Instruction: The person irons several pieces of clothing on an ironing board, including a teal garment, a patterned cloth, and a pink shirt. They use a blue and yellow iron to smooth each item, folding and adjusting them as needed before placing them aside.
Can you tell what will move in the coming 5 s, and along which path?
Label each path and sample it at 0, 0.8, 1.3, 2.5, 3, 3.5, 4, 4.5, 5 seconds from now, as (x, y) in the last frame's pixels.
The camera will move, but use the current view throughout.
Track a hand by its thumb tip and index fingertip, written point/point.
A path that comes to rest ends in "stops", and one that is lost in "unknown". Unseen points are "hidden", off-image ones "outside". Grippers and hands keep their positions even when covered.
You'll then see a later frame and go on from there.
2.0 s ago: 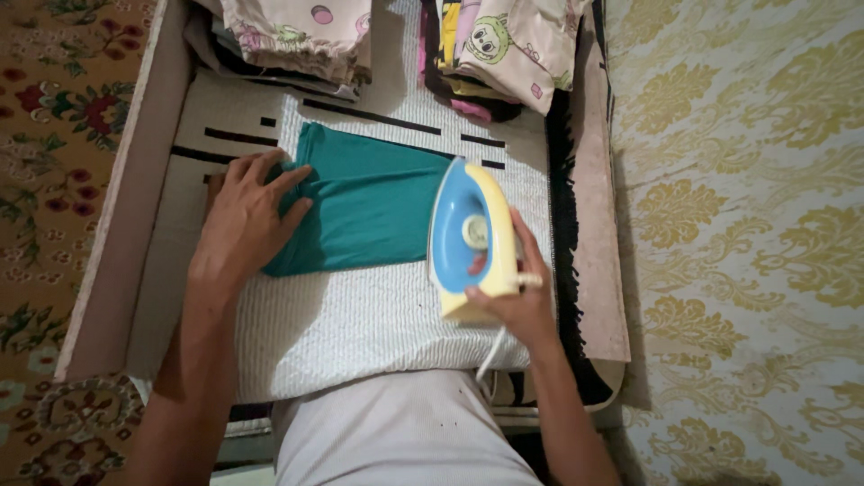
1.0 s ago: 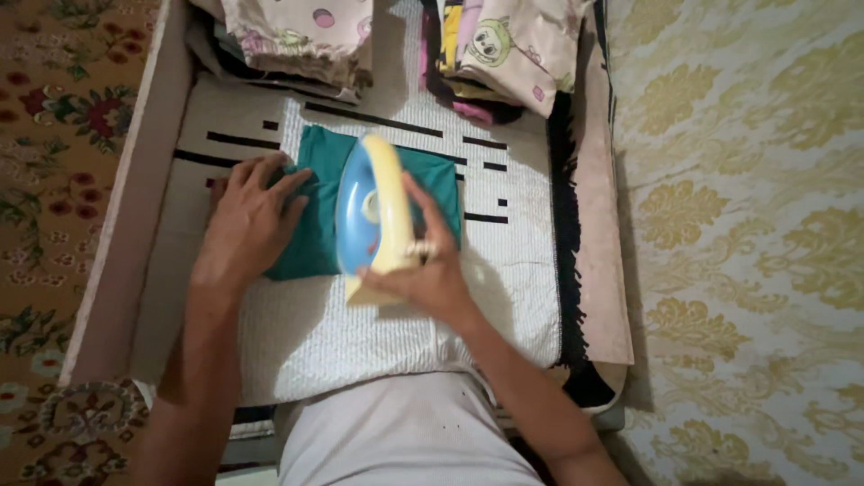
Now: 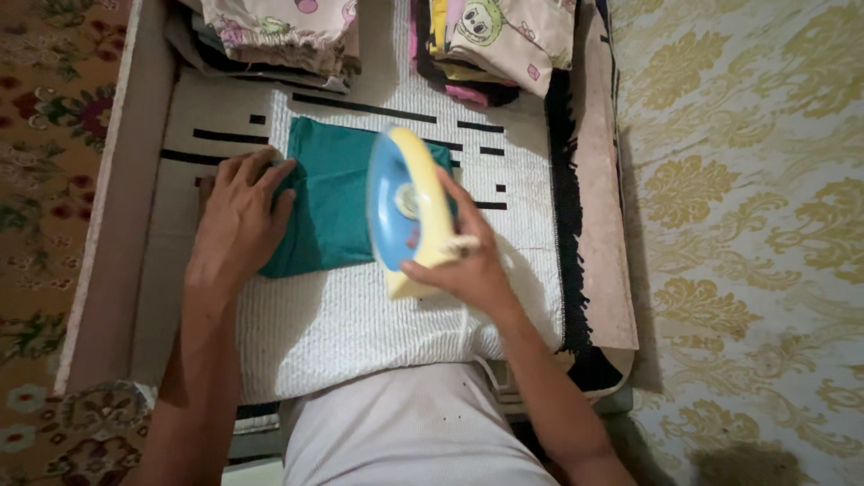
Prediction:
blue and yellow iron: (410, 211) (455, 223) (385, 221) (517, 226) (548, 202) (557, 158) (547, 202) stops
teal garment: (337, 196) (337, 196) (337, 196) (337, 196) (367, 203) (345, 198) (327, 189) (312, 155) outside
left hand: (290, 194)/(290, 163) (435, 306)/(455, 247) (306, 243)/(295, 204) (407, 260)/(422, 220) (435, 204)/(444, 192) (341, 257)/(332, 201) (320, 249)/(338, 197) (275, 116)/(291, 99) outside
right hand: (401, 274)/(439, 172) (437, 300)/(488, 202) (373, 285)/(404, 182) (525, 248)/(553, 192) (553, 245)/(560, 201) (513, 243)/(541, 211) (505, 247)/(530, 238) (503, 245)/(527, 240) (513, 243)/(533, 240)

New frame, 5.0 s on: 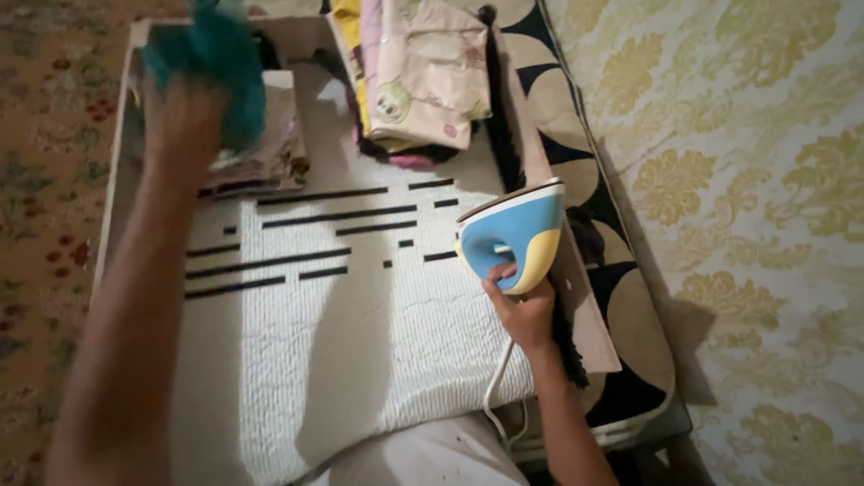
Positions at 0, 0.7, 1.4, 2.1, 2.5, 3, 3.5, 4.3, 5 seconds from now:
blue and yellow iron: (512, 238) (508, 231) (507, 233) (523, 228) (490, 287) (417, 301) (405, 298) (412, 308) (408, 291)
teal garment: (209, 68) (203, 131) stops
pale pink cartoon-print garment: (429, 74) (430, 64) (308, 130) (336, 264) (347, 275) (318, 284) stops
left hand: (206, 115)/(211, 106) (413, 77)/(393, 67) (264, 159)/(265, 121) (340, 334)/(357, 275) (366, 329)/(376, 277) (351, 309)/(344, 269) (354, 306)/(338, 265) (354, 303)/(330, 260) (353, 303)/(330, 260)
right hand: (485, 284)/(503, 277) (499, 282)/(506, 259) (494, 283)/(507, 259) (505, 284)/(517, 268) (514, 350)/(508, 300) (446, 349)/(435, 270) (430, 355)/(434, 272) (434, 329)/(438, 271) (430, 312)/(436, 258)

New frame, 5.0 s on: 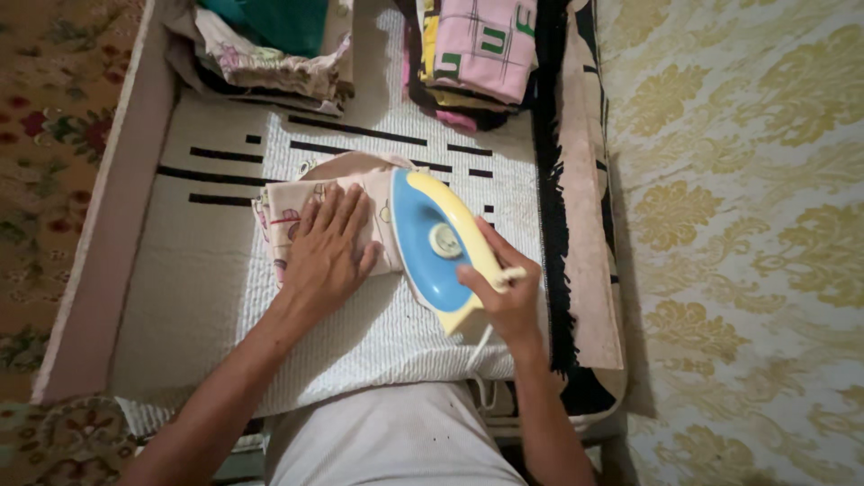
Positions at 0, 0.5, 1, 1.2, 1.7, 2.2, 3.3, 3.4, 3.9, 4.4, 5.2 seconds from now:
blue and yellow iron: (443, 246) (493, 291) (504, 273) (514, 271) (496, 258) (404, 220) (435, 250) (441, 242) (392, 235) (386, 221) (406, 258)
pale pink cartoon-print garment: (343, 220) (343, 220) (357, 226) (358, 189) (329, 225) stops
left hand: (374, 245)/(360, 195) (378, 223)/(364, 153) (363, 216)/(355, 192) (355, 176)/(350, 165) (336, 312)/(343, 286) (335, 254)/(353, 204) (348, 247)/(362, 211) (350, 248)/(362, 213) (335, 246)/(337, 196) (336, 262)/(344, 200) (335, 249)/(344, 200)
right hand: (462, 270)/(477, 221) (514, 312)/(531, 265) (515, 324)/(551, 254) (528, 315)/(565, 252) (502, 306)/(544, 246) (388, 265)/(432, 192) (422, 291)/(460, 219) (430, 280)/(470, 211) (379, 282)/(419, 206) (372, 272)/(399, 193) (397, 307)/(429, 228)

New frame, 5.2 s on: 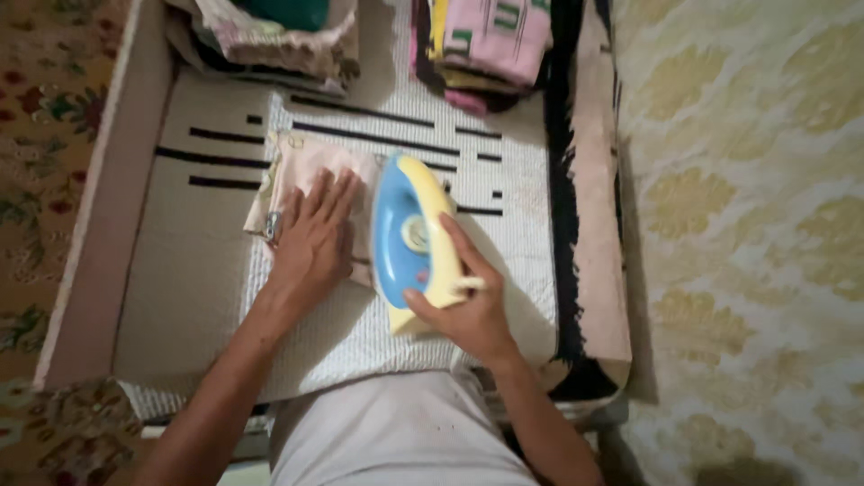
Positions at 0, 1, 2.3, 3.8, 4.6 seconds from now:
blue and yellow iron: (416, 242) (459, 211) (542, 260) (582, 180) (582, 183)
pale pink cartoon-print garment: (329, 207) (329, 207) outside outside outside
pink shirt with green letters: (497, 38) (497, 38) (497, 38) (486, 34) (434, 219)
left hand: (343, 231)/(352, 181) (348, 224)/(352, 181) outside (462, 41)/(445, 1) (449, 271)/(422, 194)
right hand: (406, 292)/(440, 211) (447, 251)/(484, 179) (529, 300)/(566, 246) (532, 237)/(589, 225) (467, 215)/(422, 191)

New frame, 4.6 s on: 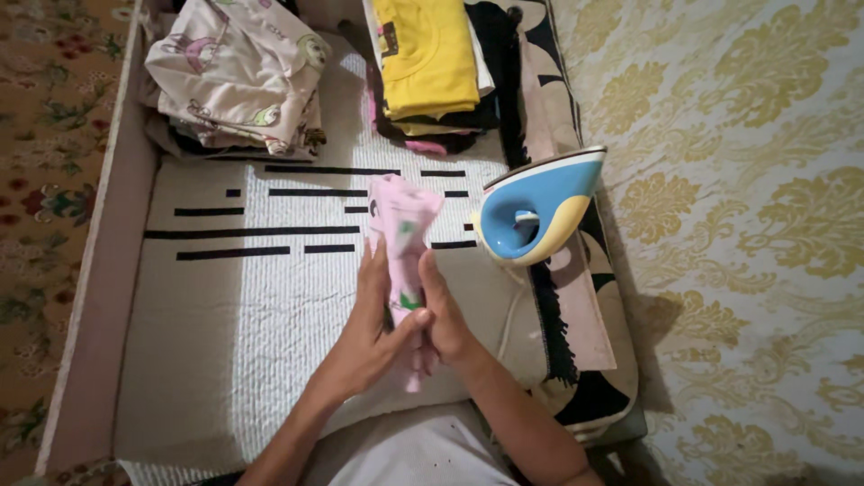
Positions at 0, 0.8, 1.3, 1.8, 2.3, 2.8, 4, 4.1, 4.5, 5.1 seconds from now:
blue and yellow iron: (539, 208) (539, 208) (539, 208) (539, 208) (539, 208) (539, 208) (543, 201) (529, 209) (396, 271) (370, 255)
pink shirt with green letters: (404, 263) (386, 268) (343, 276) (348, 264) (348, 254) stops
left hand: (422, 312)/(386, 243) (342, 272)/(361, 266) (262, 271)/(263, 249) (277, 239)/(246, 199) (308, 234)/(304, 192) (335, 262)/(319, 223) (462, 275)/(449, 221) (428, 253)/(424, 212) (339, 240)/(337, 203) (304, 225)/(307, 190)
right hand: (432, 256)/(390, 239) (414, 277)/(407, 259) (429, 268)/(468, 213) (424, 228)/(448, 173) (290, 226)/(304, 177) (343, 244)/(356, 199) (512, 258)/(526, 238) (521, 265)/(531, 238) (421, 304)/(422, 229) (370, 319)/(400, 217)

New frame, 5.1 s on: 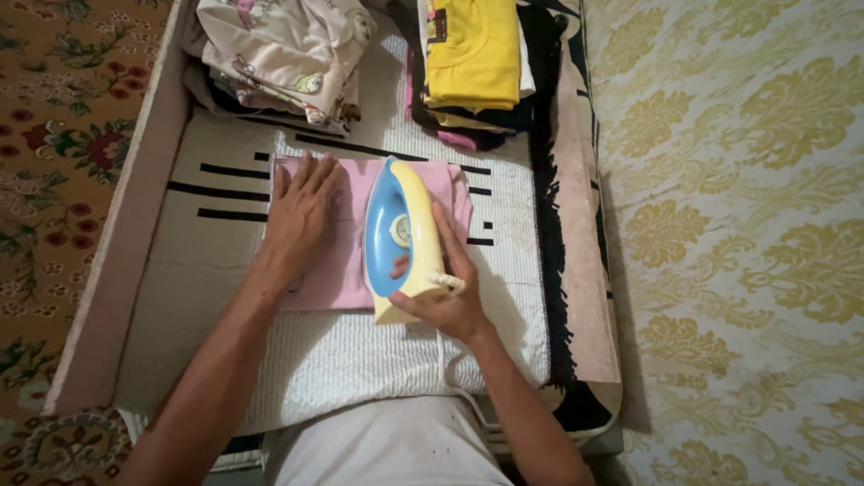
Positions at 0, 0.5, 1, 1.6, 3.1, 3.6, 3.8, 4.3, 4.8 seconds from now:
blue and yellow iron: (405, 239) (381, 213) (398, 246) (415, 276) (460, 272) (453, 232) (446, 258) (416, 268) (396, 262)
left hand: (328, 201)/(336, 168) (306, 198)/(313, 157) (338, 212)/(348, 177) (344, 215)/(350, 182) (399, 256)/(392, 217) (404, 259)/(397, 208) (394, 246)/(391, 202) (335, 212)/(346, 177) (328, 272)/(337, 190)
right hand: (390, 302)/(433, 208) (371, 268)/(403, 170) (397, 305)/(422, 208) (417, 341)/(444, 244) (459, 328)/(497, 244) (449, 281)/(484, 199) (442, 314)/(476, 228) (405, 326)/(451, 233) (384, 325)/(426, 229)

